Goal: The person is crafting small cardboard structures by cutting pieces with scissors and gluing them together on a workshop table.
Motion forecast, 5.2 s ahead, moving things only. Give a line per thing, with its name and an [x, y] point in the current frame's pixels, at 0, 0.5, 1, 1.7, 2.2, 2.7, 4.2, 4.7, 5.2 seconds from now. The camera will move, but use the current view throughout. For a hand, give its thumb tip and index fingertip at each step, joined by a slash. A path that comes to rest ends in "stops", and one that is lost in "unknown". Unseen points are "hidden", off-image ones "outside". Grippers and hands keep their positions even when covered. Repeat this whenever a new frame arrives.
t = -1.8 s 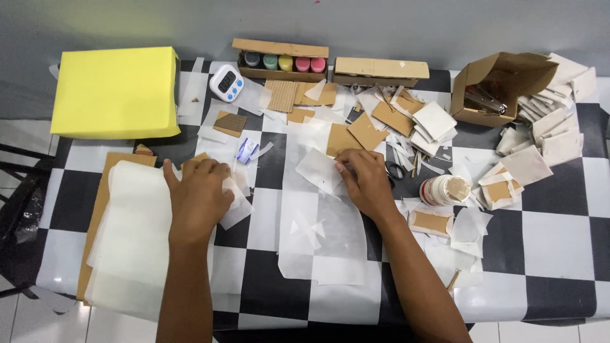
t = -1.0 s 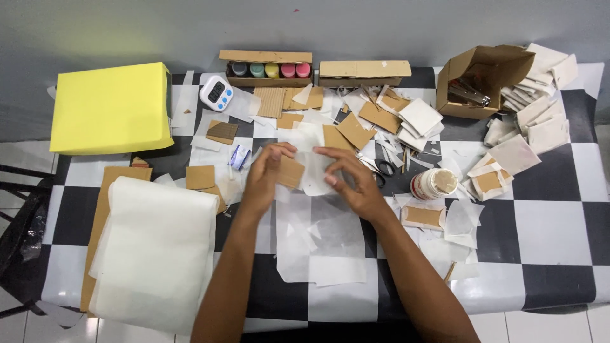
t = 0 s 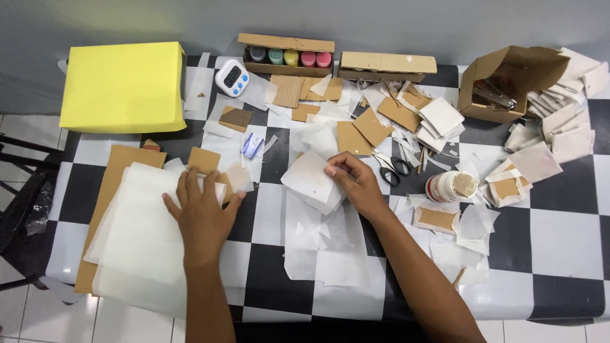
long folded white paper sheet: [152, 238] [153, 240] [157, 243] [166, 239] [151, 248] [157, 243] [194, 222] [202, 212] [175, 209]
small stack of cardboard squares: [203, 160] [215, 164] [258, 168] [222, 192] [222, 193] [225, 191] [197, 76] [264, 119] [277, 137]
small white paper squares: [313, 179] [315, 178] [316, 175] [320, 177] [316, 180] [319, 181] [313, 177] [338, 162] [341, 154]
translucent paper sheet: [325, 238] [325, 238] [325, 238] [325, 238] [325, 238] [325, 238] [325, 238] [364, 222] [378, 217]
small blue and white packet: [252, 146] [252, 146] [260, 137] [261, 137] [261, 137] [261, 137] [261, 137] hidden hidden
left hand: [240, 195]/[215, 176] [242, 216]/[220, 174] [266, 184]/[248, 156] [239, 198]/[209, 177] [239, 202]/[214, 178] [244, 200]/[218, 177] [205, 90]/[197, 50] [274, 134]/[269, 98] [282, 152]/[285, 120]
right hand: [328, 169]/[326, 166] [336, 165]/[333, 164] [335, 165]/[333, 163] [332, 168]/[332, 163] [327, 169]/[328, 166] [330, 170]/[329, 166] [201, 221]/[196, 226] [277, 211]/[272, 184] [283, 210]/[277, 174]

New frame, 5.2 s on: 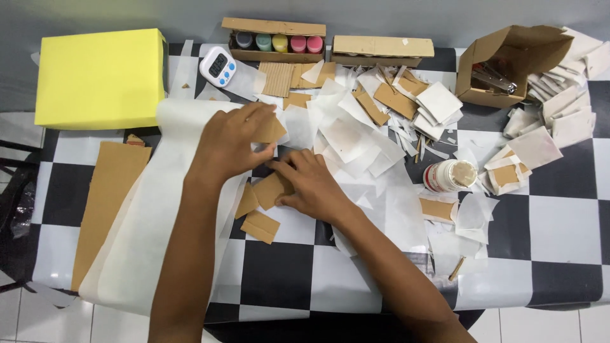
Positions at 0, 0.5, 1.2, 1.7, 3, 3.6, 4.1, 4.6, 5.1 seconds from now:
black-handled scissors: hidden hidden hidden hidden hidden [391, 133] [386, 140] [380, 149] [379, 150]
long folded white paper sheet: [160, 210] [172, 206] stops
brown cardboard rectangle: [272, 190] [339, 133] [352, 129] [344, 128] [320, 109] [308, 122] [335, 131] stops
translucent paper sheet: [376, 210] [348, 211] stops
tan cardboard square: [367, 108] [367, 108] [367, 108] [367, 108] [355, 106] stops
left hand: [275, 144]/[276, 110] [283, 149]/[278, 127] [326, 136]/[314, 116] [324, 126]/[333, 131] [315, 124]/[306, 119] [288, 114]/[296, 115] [337, 135]/[330, 135] [333, 131]/[332, 132] [335, 131]/[334, 131]
right hand: [278, 204]/[270, 167] [344, 142]/[349, 139] [350, 136]/[357, 132] [350, 134]/[357, 133] [356, 131]/[357, 121] [390, 151]/[395, 149] [375, 152]/[376, 147] [384, 148]/[387, 149] [389, 153]/[387, 148]

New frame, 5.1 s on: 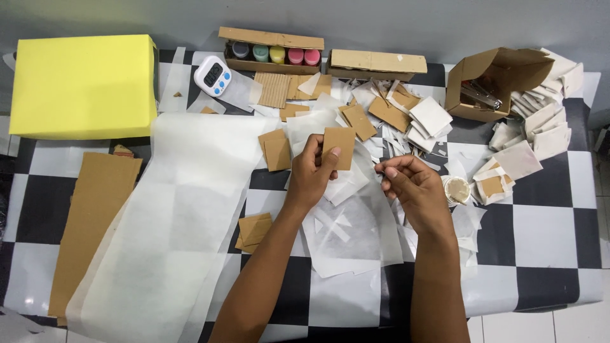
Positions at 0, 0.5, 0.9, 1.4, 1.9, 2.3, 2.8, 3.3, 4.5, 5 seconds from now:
black-handled scissors: [379, 167] [380, 168] [379, 168] [380, 168] [381, 168] [378, 167] [402, 146] [338, 160] stops
brown cardboard rectangle: [338, 149] [339, 149] [340, 150] [340, 151] [341, 151] [341, 151] [329, 135] [306, 127] stops
left hand: [337, 148]/[335, 147] [337, 148]/[336, 148] [338, 148]/[336, 149] [338, 150]/[337, 150] [339, 151]/[338, 151] [338, 149]/[338, 152] [333, 146]/[327, 141] [314, 138]/[308, 136] [318, 143]/[311, 140] [318, 143]/[310, 141]
right hand: [388, 169]/[385, 164] [385, 174]/[395, 171] [381, 176]/[389, 171] [380, 175]/[391, 173] [395, 167]/[387, 160] [382, 188]/[385, 168] [392, 178]/[401, 152] [332, 193]/[334, 157] stops

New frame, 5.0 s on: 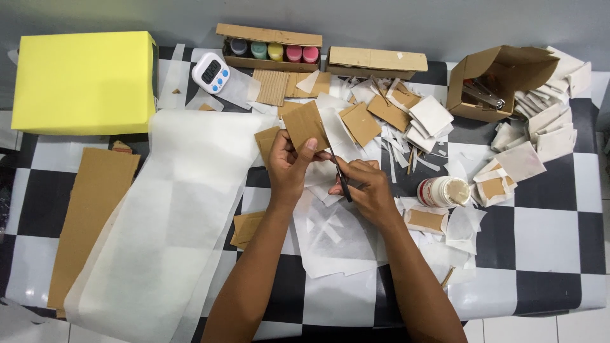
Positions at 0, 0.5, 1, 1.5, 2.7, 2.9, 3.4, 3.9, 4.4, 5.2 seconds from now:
black-handled scissors: [335, 161] [336, 159] [341, 159] [345, 159] [393, 142] [392, 142] [338, 162] [344, 159] [345, 161] [360, 152]
brown cardboard rectangle: [305, 128] [309, 129] [316, 132] [322, 136] [345, 157] [345, 151] [321, 136] [327, 140] [329, 142] [342, 150]
left hand: [313, 141]/[306, 139] [317, 144]/[312, 142] [323, 145]/[318, 143] [328, 148]/[325, 148] [346, 168]/[342, 169] [346, 160]/[344, 161] [322, 138]/[322, 147] [329, 144]/[326, 153] [331, 146]/[329, 155] [346, 153]/[334, 167]
right hand: [327, 189]/[330, 156] [327, 189]/[332, 155] [332, 185]/[337, 152] [335, 184]/[343, 150] [359, 158]/[370, 141] [357, 156]/[370, 137] [320, 191]/[333, 150] [321, 185]/[335, 147] [324, 182]/[338, 150] [336, 174]/[347, 152]

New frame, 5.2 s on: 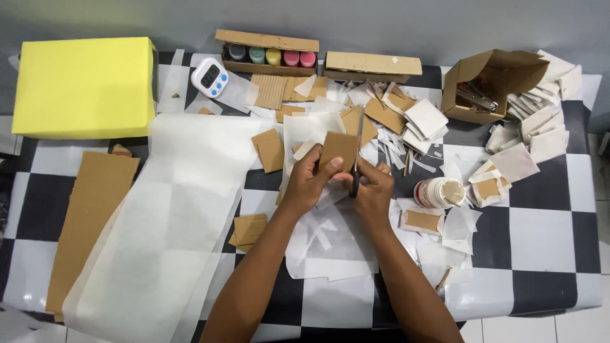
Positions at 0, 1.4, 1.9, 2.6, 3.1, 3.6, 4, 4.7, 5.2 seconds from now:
black-handled scissors: [357, 155] [337, 168] [338, 167] [339, 166] [344, 164] [376, 151] [363, 154] [371, 138] [361, 143]
brown cardboard rectangle: [339, 152] [307, 142] [307, 142] [310, 145] [318, 147] [331, 155] [319, 137] [281, 154] [291, 144]
left hand: [343, 156]/[331, 169] [313, 147]/[312, 141] [313, 149]/[312, 142] [317, 149]/[317, 144] [325, 153]/[324, 149] [333, 163]/[326, 151] [317, 144]/[317, 143] [276, 152]/[278, 148] [287, 143]/[292, 138]
right hand: [334, 177]/[345, 155] [319, 197]/[324, 159] [321, 196]/[326, 160] [323, 193]/[330, 159] [324, 186]/[333, 159] [339, 170]/[350, 149] [337, 169]/[365, 155] [370, 163]/[399, 127] [376, 159]/[376, 143]

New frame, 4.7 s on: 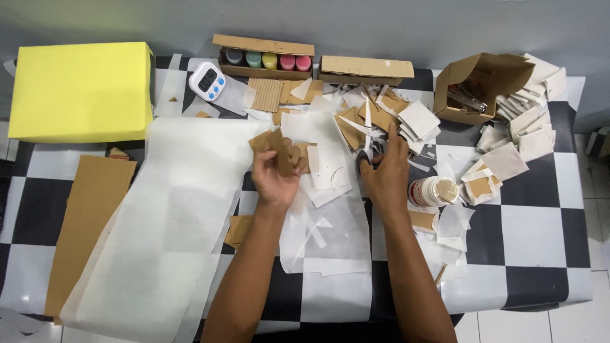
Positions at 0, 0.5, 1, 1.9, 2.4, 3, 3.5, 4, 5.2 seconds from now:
brown cardboard rectangle: [280, 152] [290, 142] [309, 148] [353, 154] [342, 166] [333, 170] [343, 164] [346, 170] [318, 154]
left hand: [276, 151]/[277, 146] [286, 142]/[291, 137] [303, 147]/[314, 135] [319, 151]/[319, 143] [327, 155]/[325, 154] [318, 149]/[316, 143] [335, 161]/[330, 140] [324, 166]/[330, 133] [316, 163]/[321, 153]
right hand: [367, 161]/[395, 125] [373, 157]/[372, 141] [348, 205]/[327, 178] [358, 163]/[365, 150] [356, 163]/[353, 166] [347, 167]/[346, 164] [355, 164]/[357, 162] [357, 173]/[363, 168] [469, 197]/[472, 196]

